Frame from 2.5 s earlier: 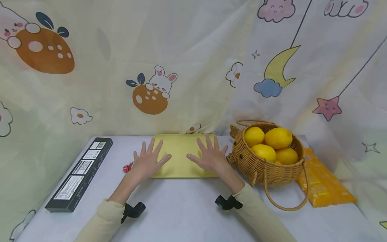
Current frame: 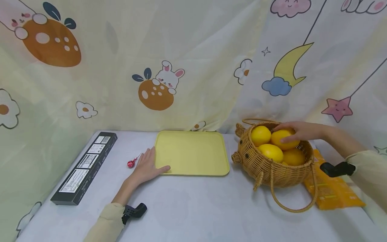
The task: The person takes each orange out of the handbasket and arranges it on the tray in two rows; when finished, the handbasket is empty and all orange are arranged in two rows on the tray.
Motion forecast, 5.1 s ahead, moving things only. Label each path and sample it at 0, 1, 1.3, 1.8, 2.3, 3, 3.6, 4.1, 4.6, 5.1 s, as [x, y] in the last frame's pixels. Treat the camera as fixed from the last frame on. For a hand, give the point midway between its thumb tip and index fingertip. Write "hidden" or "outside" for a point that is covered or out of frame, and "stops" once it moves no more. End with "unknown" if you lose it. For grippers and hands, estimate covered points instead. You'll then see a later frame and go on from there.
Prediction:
yellow-orange citrus fruit: [285, 139] [284, 140] [284, 140] [283, 141] [283, 141] [290, 128] [275, 114] [250, 114] [231, 112] [204, 108]
right hand: [279, 136] [278, 140] [278, 140] [279, 142] [279, 141] [287, 126] [272, 108] [243, 108] [226, 108] [199, 101]

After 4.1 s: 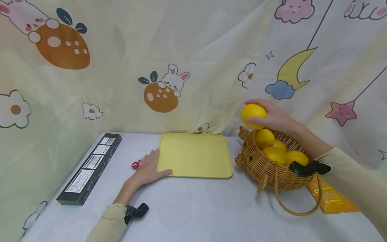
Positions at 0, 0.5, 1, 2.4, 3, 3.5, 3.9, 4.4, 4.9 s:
yellow-orange citrus fruit: [254, 116] [236, 114] [208, 110] [174, 126] [168, 132] stops
right hand: [248, 111] [231, 110] [204, 104] [170, 125] [165, 130] [164, 132] [163, 132] [163, 133] [172, 139]

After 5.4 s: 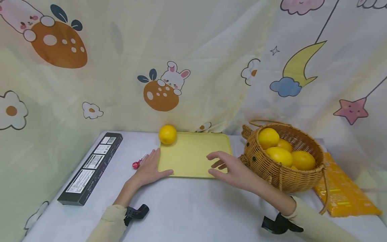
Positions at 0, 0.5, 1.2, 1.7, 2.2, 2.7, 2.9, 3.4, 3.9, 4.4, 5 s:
right hand: [209, 167] [220, 169] [244, 142] [272, 132] [277, 152] [273, 155] [273, 154] [272, 155] [271, 155] [272, 156] [275, 157]

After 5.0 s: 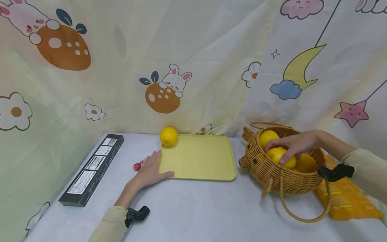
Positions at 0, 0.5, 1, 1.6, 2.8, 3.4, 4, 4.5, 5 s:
yellow-orange citrus fruit: [282, 158] [282, 155] [280, 145] [275, 139] [255, 131] [240, 128] [216, 126] [204, 123] [198, 124]
right hand: [276, 159] [276, 153] [275, 140] [271, 133] [254, 130] [238, 127] [213, 123] [202, 117] [195, 115]

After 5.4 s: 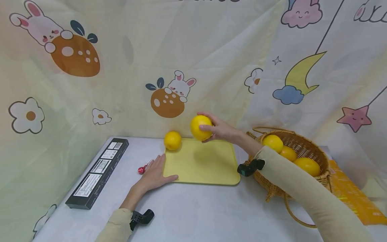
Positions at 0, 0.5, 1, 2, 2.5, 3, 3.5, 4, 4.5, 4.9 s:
yellow-orange citrus fruit: [201, 128] [198, 131] [197, 137] [192, 139] stops
right hand: [199, 121] [196, 128] [195, 134] [189, 137] [187, 139] [190, 137] [191, 137] [200, 160] [215, 170] [212, 172]

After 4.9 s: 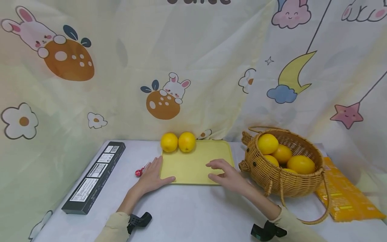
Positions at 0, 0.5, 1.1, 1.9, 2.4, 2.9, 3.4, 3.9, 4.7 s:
right hand: [209, 173] [223, 155] [264, 138] [268, 138] [268, 139] [270, 141] [270, 139] [268, 141] [269, 143]

